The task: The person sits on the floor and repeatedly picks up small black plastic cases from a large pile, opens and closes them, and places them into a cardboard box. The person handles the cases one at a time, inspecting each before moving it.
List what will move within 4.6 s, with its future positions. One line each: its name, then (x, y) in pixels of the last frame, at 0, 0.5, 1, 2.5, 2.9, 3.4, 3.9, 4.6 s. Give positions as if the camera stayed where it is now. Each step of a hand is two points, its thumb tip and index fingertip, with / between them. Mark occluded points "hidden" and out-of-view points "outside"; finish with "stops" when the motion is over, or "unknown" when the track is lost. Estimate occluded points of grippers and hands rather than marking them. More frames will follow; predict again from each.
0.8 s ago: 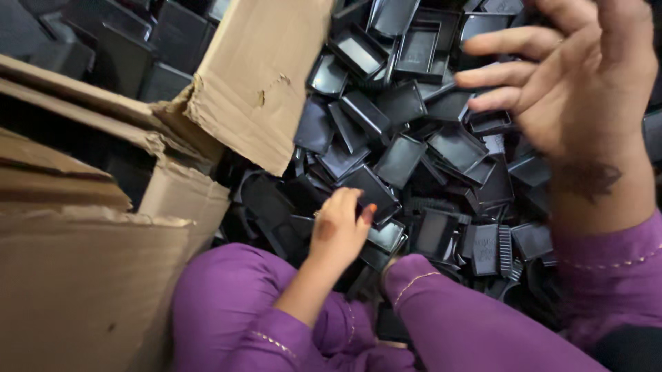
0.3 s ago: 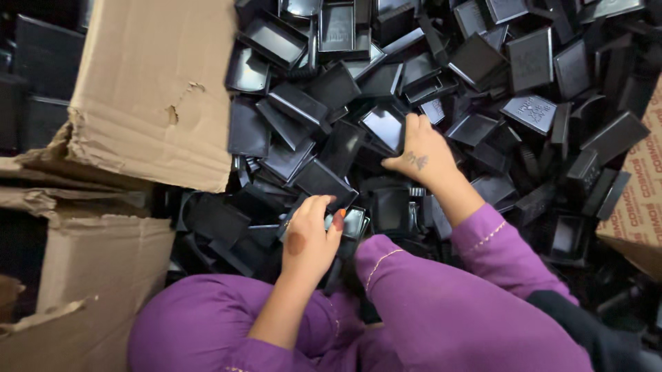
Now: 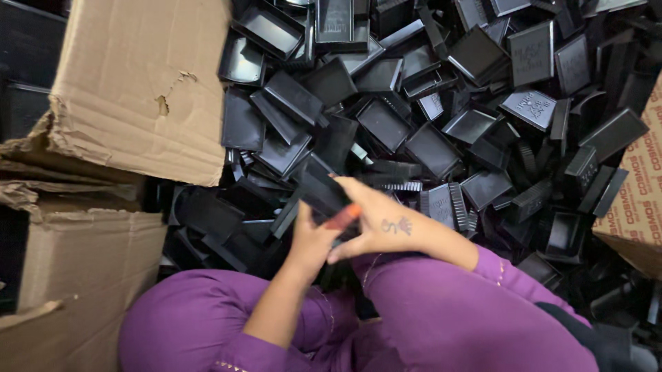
black plastic case: (323, 189) (312, 198) (327, 196) (326, 152) hidden hidden hidden hidden
black plastic case half: hidden (324, 234) (322, 237) (331, 224) (321, 212) (335, 193) (345, 197) (337, 207)
black ribbed plastic case: (401, 187) (401, 187) (401, 187) (401, 187) (381, 173) (360, 198) (360, 200) (347, 200)
left hand: (348, 210)/(328, 182) (287, 187)/(315, 183) (323, 188)/(326, 184) (307, 193)/(318, 193) (300, 192)/(313, 189) (333, 205)/(316, 175) (343, 211)/(327, 167) (341, 204)/(309, 177)
right hand: (342, 249)/(334, 181) (406, 176)/(415, 166) (391, 200)/(409, 192) (404, 135)/(390, 129) (389, 186)/(393, 159) (372, 219)/(354, 174) (372, 222)/(355, 182) (358, 227)/(356, 203)

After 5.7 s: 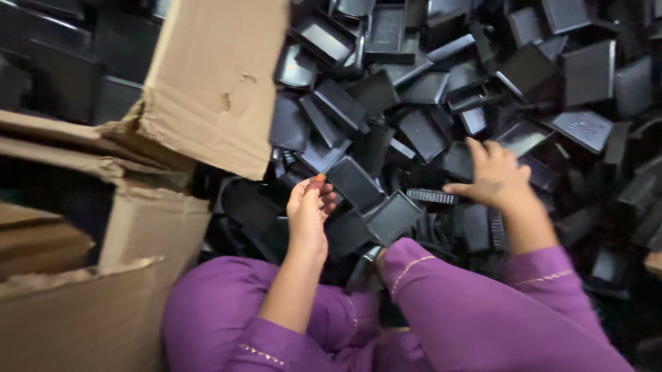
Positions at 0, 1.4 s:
black plastic case: (461, 161) (330, 195)
left hand: (316, 182)/(319, 180) (333, 197)/(335, 177)
right hand: (447, 187)/(473, 134) (370, 244)/(360, 216)

